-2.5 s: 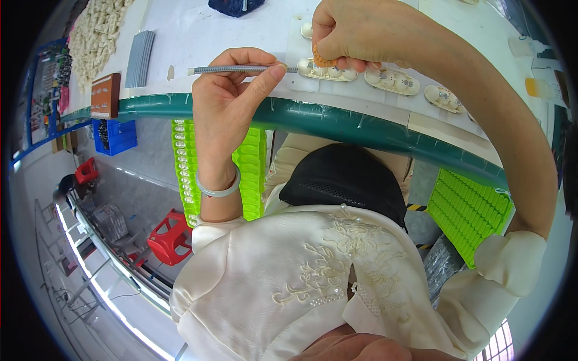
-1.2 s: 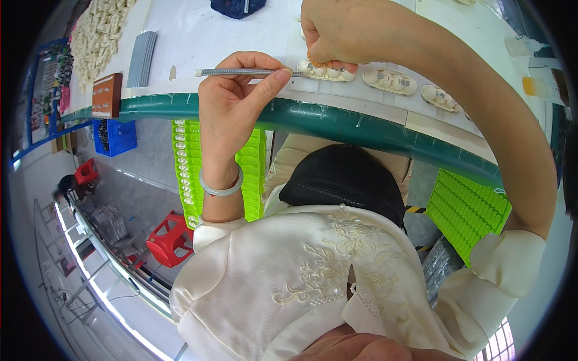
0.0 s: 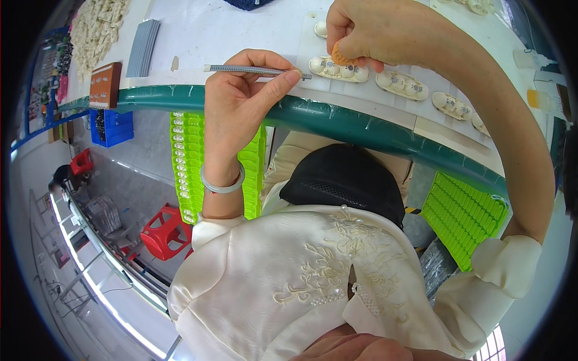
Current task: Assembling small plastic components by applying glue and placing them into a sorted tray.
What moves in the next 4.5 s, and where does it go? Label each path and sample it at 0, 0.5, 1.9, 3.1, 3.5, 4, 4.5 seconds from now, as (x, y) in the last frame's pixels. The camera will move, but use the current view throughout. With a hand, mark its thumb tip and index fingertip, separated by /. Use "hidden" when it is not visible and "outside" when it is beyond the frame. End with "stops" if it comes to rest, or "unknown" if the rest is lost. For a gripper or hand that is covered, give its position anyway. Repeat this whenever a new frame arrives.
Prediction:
thin silver rod of stacked magnets: hidden (263, 71) (349, 51) (358, 43) (366, 44) (364, 50) (336, 43)
right hand: (348, 54)/(355, 63) (427, 87)/(413, 81) (409, 108)/(414, 80) (409, 104)/(409, 82) (425, 86)/(422, 62) (415, 76)/(411, 84) (411, 75)/(421, 86)

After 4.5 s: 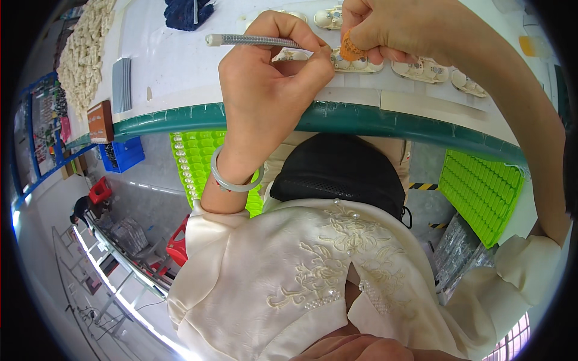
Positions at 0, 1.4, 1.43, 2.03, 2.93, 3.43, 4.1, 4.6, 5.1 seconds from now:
thin silver rod of stacked magnets: (262, 41) (188, 44) stops
left hand: (322, 56)/(309, 46) (229, 61)/(215, 41) (241, 63)/(226, 44) (322, 82)/(341, 65) (321, 74)/(333, 62) (326, 80)/(340, 64) (329, 94)/(343, 73) (331, 98)/(339, 78) (374, 106)/(374, 62)
right hand: (358, 47)/(376, 57) (370, 52)/(373, 54) (370, 53)/(373, 54) (365, 52)/(368, 54) (465, 117)/(458, 115) (450, 20)/(443, 16) (425, 12)/(433, 13) (427, 0)/(439, 4) (453, 14)/(456, 16)

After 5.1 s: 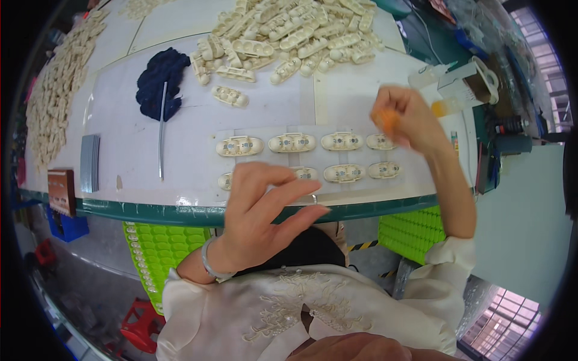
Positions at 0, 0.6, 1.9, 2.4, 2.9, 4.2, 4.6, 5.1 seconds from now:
squeeze bottle of amber glue: (447, 106) (447, 106) (447, 106) (483, 138) (410, 108) (301, 133) (301, 126) (295, 127)
left hand: (313, 209)/(313, 185) (397, 219)/(415, 199) (270, 217)/(215, 166) (244, 218)/(197, 111) (250, 208)/(228, 125) (249, 226)/(192, 136) (248, 225)/(198, 136) unknown
right hand: (372, 120)/(374, 120) (361, 182)/(339, 156) (437, 114)/(456, 105) (486, 149)/(475, 116) (431, 113)/(407, 89) (269, 136)/(270, 114) (274, 120)/(277, 104) (268, 127)/(276, 108)

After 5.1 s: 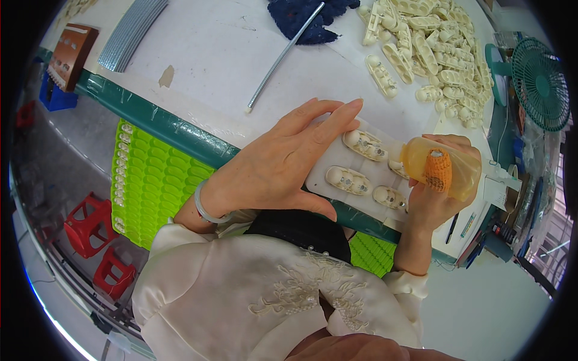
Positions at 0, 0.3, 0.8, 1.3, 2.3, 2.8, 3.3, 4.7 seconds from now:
squeeze bottle of amber glue: (438, 166) (436, 161) (433, 160) (430, 161) (432, 204) (419, 204) (424, 206) (439, 218)
right hand: (434, 157)/(438, 141) (434, 151)/(436, 135) (429, 150)/(433, 136) (420, 152)/(429, 137) (423, 189)/(432, 181) (413, 197)/(428, 184) (418, 195)/(432, 188) (435, 204)/(442, 199)

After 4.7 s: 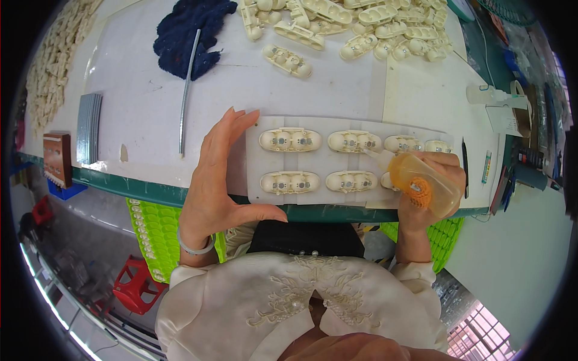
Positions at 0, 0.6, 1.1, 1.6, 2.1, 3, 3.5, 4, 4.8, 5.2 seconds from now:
squeeze bottle of amber glue: (423, 184) (434, 189) (422, 186) (425, 186) (444, 190) (446, 186) (456, 187) (455, 188) (467, 191) (464, 189)
right hand: (411, 168)/(420, 159) (422, 180)/(430, 165) (415, 174)/(426, 164) (423, 175)/(428, 164) (439, 180)/(447, 167) (439, 174)/(447, 167) (453, 177)/(457, 171) (450, 176)/(453, 168) (469, 186)/(467, 175) (464, 184)/(464, 171)

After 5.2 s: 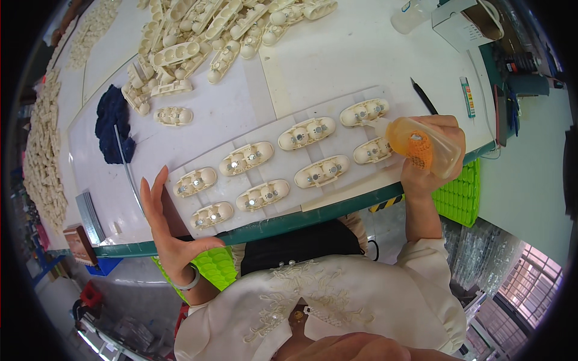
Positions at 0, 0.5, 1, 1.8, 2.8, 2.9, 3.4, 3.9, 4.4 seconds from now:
squeeze bottle of amber glue: (424, 145) (432, 140) (441, 139) (440, 134) (281, 234) (276, 234) (288, 229) (303, 230) (311, 227)
right hand: (418, 141)/(418, 120) (426, 133)/(429, 119) (443, 132)/(439, 120) (432, 127)/(439, 119) (270, 236)/(267, 219) (262, 238)/(265, 217) (267, 228)/(275, 213) (288, 231)/(288, 215) (297, 226)/(301, 212)

